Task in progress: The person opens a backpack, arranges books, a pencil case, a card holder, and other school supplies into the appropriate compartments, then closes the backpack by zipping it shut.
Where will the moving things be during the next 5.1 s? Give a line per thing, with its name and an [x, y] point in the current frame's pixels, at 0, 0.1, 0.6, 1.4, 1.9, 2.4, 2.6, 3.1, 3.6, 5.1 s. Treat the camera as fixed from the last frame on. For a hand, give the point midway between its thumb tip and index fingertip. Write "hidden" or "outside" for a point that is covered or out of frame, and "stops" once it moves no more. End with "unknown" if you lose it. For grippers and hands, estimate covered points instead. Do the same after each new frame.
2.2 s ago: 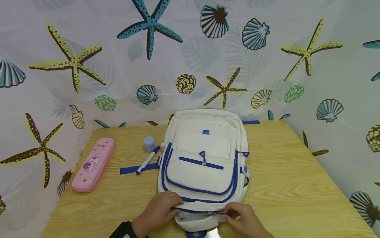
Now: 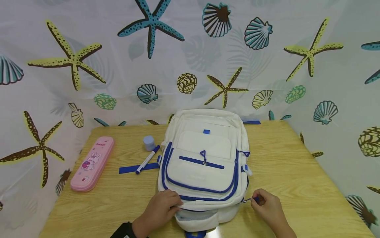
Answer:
left hand: [183, 204] [184, 204] [184, 204] [183, 205] [182, 205] [182, 206] [182, 206] [182, 208] [182, 208] [188, 183]
right hand: [251, 196] [252, 196] [253, 191] [257, 180] [257, 173] [256, 167] [255, 165] [252, 158] [250, 153] [243, 152]

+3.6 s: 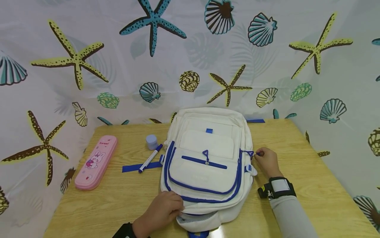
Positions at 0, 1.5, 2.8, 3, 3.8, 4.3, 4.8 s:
left hand: [185, 208] [190, 182] [190, 174] stops
right hand: [254, 153] [247, 151] [248, 152] [247, 155] [248, 161] [248, 165] [247, 171]

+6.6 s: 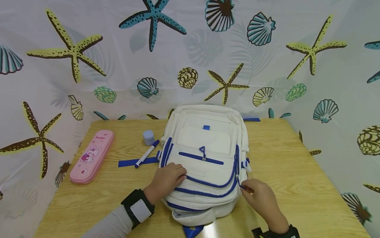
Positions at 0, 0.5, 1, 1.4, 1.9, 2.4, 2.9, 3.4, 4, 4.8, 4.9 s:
left hand: [187, 174] [187, 174] [187, 174] [188, 174] [188, 174] [188, 174] [187, 175] [198, 193] [200, 197] [197, 195] [197, 195]
right hand: [240, 185] [238, 191] [234, 196] [228, 198] [220, 199] [211, 200] [203, 197] [202, 192] [211, 191] stops

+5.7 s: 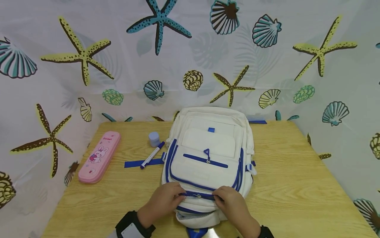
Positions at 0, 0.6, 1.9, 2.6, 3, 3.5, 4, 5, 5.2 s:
left hand: [187, 193] [179, 191] [168, 180] [161, 173] [159, 168] [160, 160] [166, 152] [172, 142] [172, 142]
right hand: [215, 193] [215, 193] [219, 185] [220, 173] [222, 169] [225, 164] [227, 164] [227, 168] [226, 169]

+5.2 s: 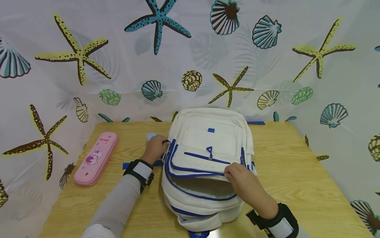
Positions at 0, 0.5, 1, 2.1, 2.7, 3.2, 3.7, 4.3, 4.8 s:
pink pencil case: [96, 158] [96, 158] [96, 158] [96, 158] [96, 158] [97, 158] [100, 161] [107, 167] [133, 179]
left hand: [170, 143] [170, 140] [171, 138] [146, 131] [108, 149] [108, 153] [110, 154] [120, 161] [145, 171]
right hand: [226, 171] [221, 178] [222, 181] [222, 176] [223, 172] [224, 167] [226, 158] [226, 149] [227, 147]

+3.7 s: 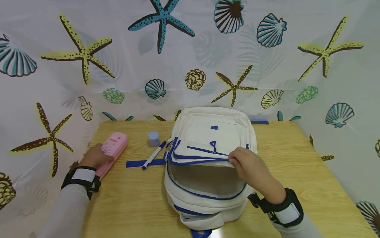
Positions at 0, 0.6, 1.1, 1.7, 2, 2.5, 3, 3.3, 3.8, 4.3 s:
pink pencil case: [104, 159] [111, 166] [136, 177] [174, 168] [186, 169] [198, 167] [205, 164] stops
left hand: [114, 152] [123, 159] [148, 170] [183, 164] [196, 166] [206, 165] [210, 160] [213, 159] [214, 166] [206, 175]
right hand: [229, 158] [229, 149] [230, 147] [231, 144] stops

